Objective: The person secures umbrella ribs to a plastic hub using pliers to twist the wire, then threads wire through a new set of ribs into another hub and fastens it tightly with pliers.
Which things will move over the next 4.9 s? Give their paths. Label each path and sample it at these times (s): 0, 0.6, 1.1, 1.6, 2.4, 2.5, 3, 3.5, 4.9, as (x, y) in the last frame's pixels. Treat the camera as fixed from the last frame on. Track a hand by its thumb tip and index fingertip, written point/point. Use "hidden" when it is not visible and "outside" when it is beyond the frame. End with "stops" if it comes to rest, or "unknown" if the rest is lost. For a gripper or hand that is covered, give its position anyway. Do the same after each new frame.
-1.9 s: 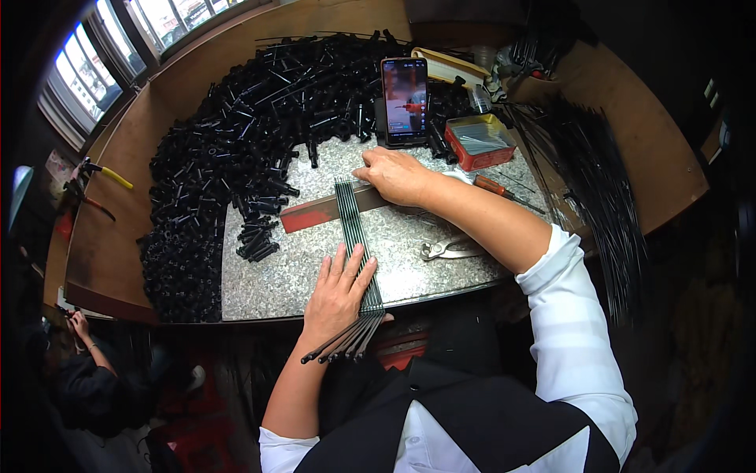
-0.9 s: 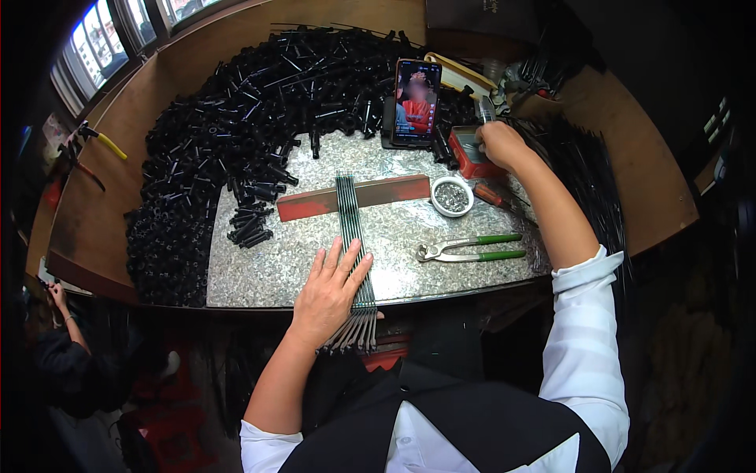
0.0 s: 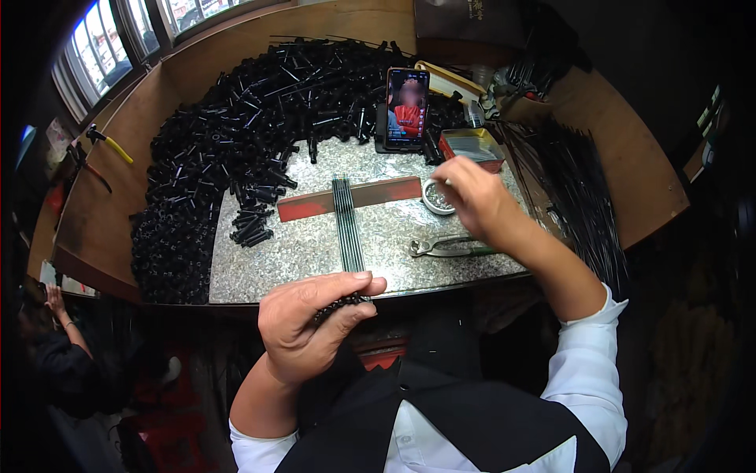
thin metal wire: hidden (374, 285) (376, 288) (373, 289) (377, 295) (376, 295) (360, 303) (331, 318) (408, 315)
left hand: (375, 311)/(368, 273) (367, 295)/(364, 278) (368, 296)/(369, 282) (367, 297)/(368, 280) (377, 305)/(375, 286) (379, 307)/(375, 288) (389, 330)/(377, 287) (388, 343)/(375, 289) (365, 244)/(360, 241)
right hand: (449, 188)/(442, 177) (426, 281)/(393, 268) (423, 288)/(392, 269) (424, 290)/(390, 270) (418, 285)/(391, 264) (421, 287)/(396, 267) (419, 288)/(396, 266) (400, 310)/(370, 286) unknown

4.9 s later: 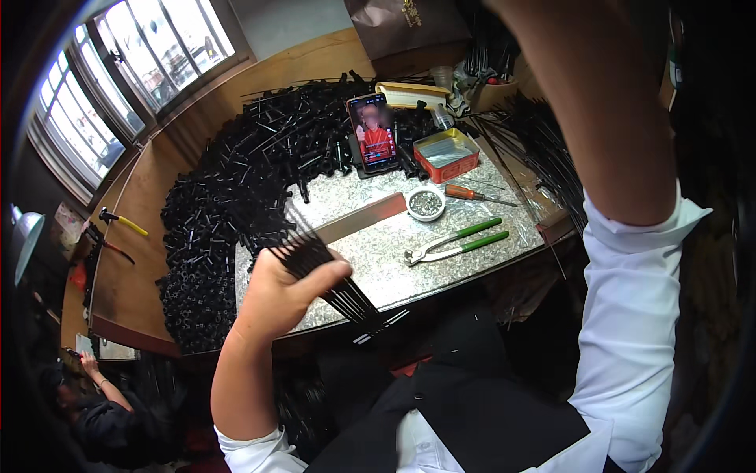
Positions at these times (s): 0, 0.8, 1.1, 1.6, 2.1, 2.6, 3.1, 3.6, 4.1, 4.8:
bundle of black umbrella ribs: (331, 281) (377, 258) (401, 235) (359, 304) (354, 307) (375, 323) (368, 325) (374, 319) (373, 323) (369, 326)
thin metal wire: (393, 319) hidden hidden (386, 303) (373, 298) (361, 292) (348, 286) hidden hidden hidden
thin metal wire: (393, 323) hidden hidden (387, 308) hidden hidden hidden hidden hidden hidden
left hand: (342, 266)/(339, 265) (332, 315)/(358, 300) (386, 348)/(396, 333) (307, 304)/(290, 276) (355, 304)/(340, 257) (319, 302)/(297, 281) (336, 294)/(335, 288) (263, 261)/(259, 254) (246, 245)/(241, 229) (205, 223)/(204, 218)

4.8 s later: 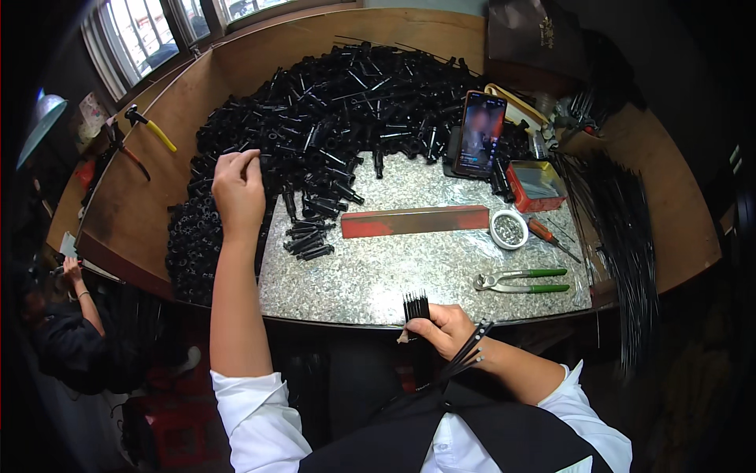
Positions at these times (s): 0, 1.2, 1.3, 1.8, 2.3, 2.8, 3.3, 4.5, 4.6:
bundle of black umbrella ribs: (419, 339) (421, 354) (419, 355) (417, 353) (419, 342) (419, 347) (417, 350) (402, 341) (403, 342)
slim black plastic hub: (253, 157) (382, 291) (383, 292) (387, 293) (392, 298) (386, 299) (386, 305) (377, 294) (377, 294)
left hand: (257, 159)/(258, 152) (376, 291)/(381, 269) (378, 293)/(385, 270) (383, 297)/(389, 272) (387, 319)/(390, 292) (394, 319)/(391, 297) (389, 324)/(392, 301) (369, 307)/(387, 294) (369, 307)/(387, 294)
right hand: (411, 324)/(411, 328) (410, 331)/(409, 336) (410, 333)/(408, 336) (407, 334)/(406, 336) (408, 331)/(403, 330) (406, 340)/(406, 335) (403, 341)/(413, 340) (399, 334)/(410, 337) (399, 334)/(409, 337)

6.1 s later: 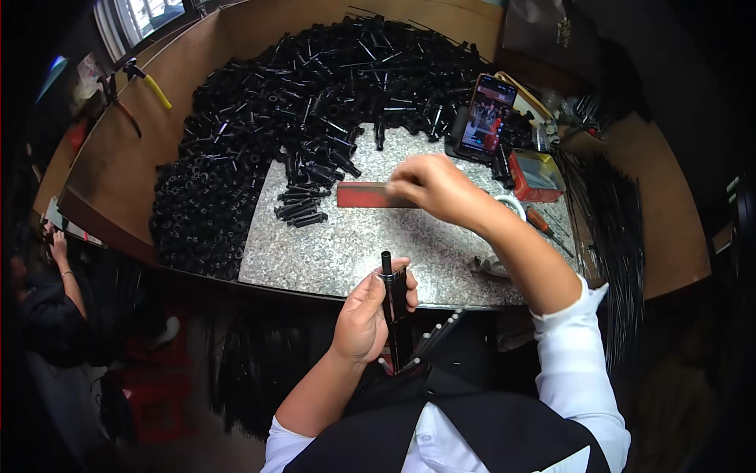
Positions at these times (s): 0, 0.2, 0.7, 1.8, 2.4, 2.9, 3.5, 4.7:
bundle of black umbrella ribs: (399, 331) (395, 320) (395, 324) (412, 333) (410, 340) (411, 339) (400, 334) (377, 318)
slim black plastic hub: (386, 265) (389, 262) (394, 264) (414, 274) hidden hidden hidden hidden
wide black plastic runner hub: hidden (327, 189) (366, 179) (415, 244) (402, 250) (397, 254) (383, 250) (352, 259)
left hand: (373, 276)/(400, 262) (378, 274)/(406, 259) (384, 276)/(412, 261) (402, 282)/(433, 281) (388, 280)/(417, 273) (388, 282)/(417, 275) (375, 280)/(404, 268) (363, 291)/(384, 262)
right hand: (393, 202)/(397, 201) (320, 176)/(324, 168) (361, 165)/(360, 155) (404, 258)/(415, 229) (408, 296)/(415, 274) (406, 299)/(414, 276) (398, 298)/(397, 276) (387, 295)/(384, 315)

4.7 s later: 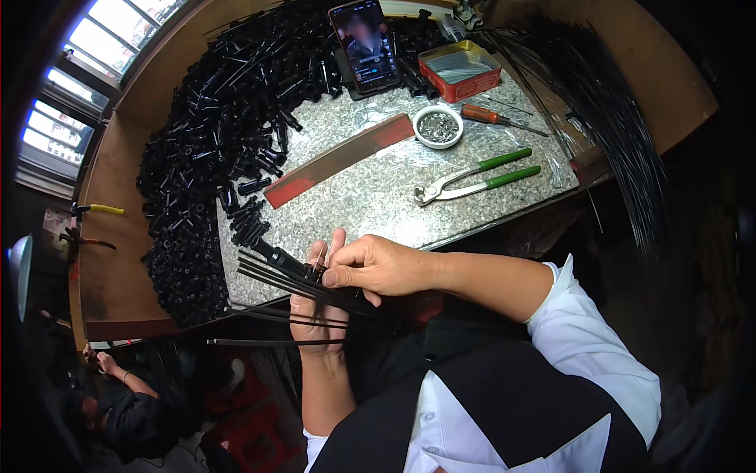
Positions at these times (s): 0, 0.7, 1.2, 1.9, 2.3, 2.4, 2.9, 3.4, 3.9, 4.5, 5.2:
bundle of black umbrella ribs: (331, 300) (330, 296) (306, 297) (251, 294) (246, 303) (245, 304) (248, 310) (244, 307) (244, 312) (251, 326) (255, 323)
wide black plastic runner hub: (281, 259) (281, 254) (281, 257) (247, 259) (247, 276) (249, 280) (248, 283) (244, 290) (247, 296) (249, 309) (256, 311)
thin metal wire: (319, 263) (319, 253) (321, 252) (295, 270) (280, 281) (276, 284) (287, 286) (267, 291) (271, 298) (280, 306) (287, 301)
left hand: (305, 282)/(321, 243) (296, 277)/(321, 236) (298, 282)/(315, 238) (278, 282)/(265, 270) (269, 287)/(260, 282) (268, 290)/(260, 283) (274, 306)/(269, 276) (282, 285)/(240, 272) (283, 293)/(264, 284) (290, 296)/(270, 296) (296, 300)/(275, 300)
right hand: (323, 278)/(339, 294) (328, 280)/(342, 287) (324, 285)/(342, 283) (298, 295)/(308, 287) (295, 301)/(308, 289) (293, 301)/(309, 286) (298, 304)/(309, 287) (285, 295)/(297, 285) (295, 302)/(302, 295) (297, 309)/(300, 300) (301, 312)/(301, 308)

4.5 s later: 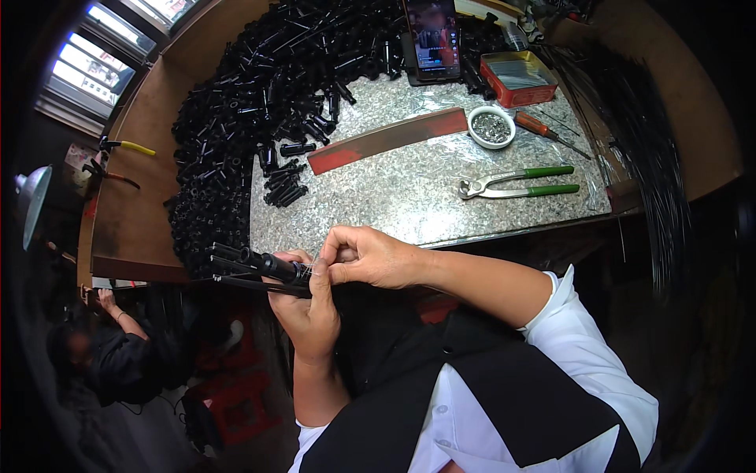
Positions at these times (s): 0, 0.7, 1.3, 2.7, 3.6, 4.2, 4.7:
wide black plastic runner hub: (275, 266) (282, 270) (279, 278) (284, 285) (295, 282) (303, 278) (289, 283)
green-handled pliers: (517, 183) (517, 183) (512, 187) (385, 232) (397, 288) (404, 278) (396, 271)
thin metal wire: (307, 270) (316, 266) hidden (315, 287) hidden hidden hidden
left hand: (321, 261)/(300, 257) (325, 266)/(305, 262) (333, 276)/(319, 275) (332, 314)/(310, 257) (332, 324)/(342, 263) (351, 314)/(340, 246) (346, 310)/(324, 247)
right hand: (323, 276)/(326, 268) (327, 279)/(326, 276) (520, 196)/(527, 178) (431, 214)/(434, 201) (450, 313)/(448, 296) (443, 305)/(429, 290) (437, 278)/(442, 260)

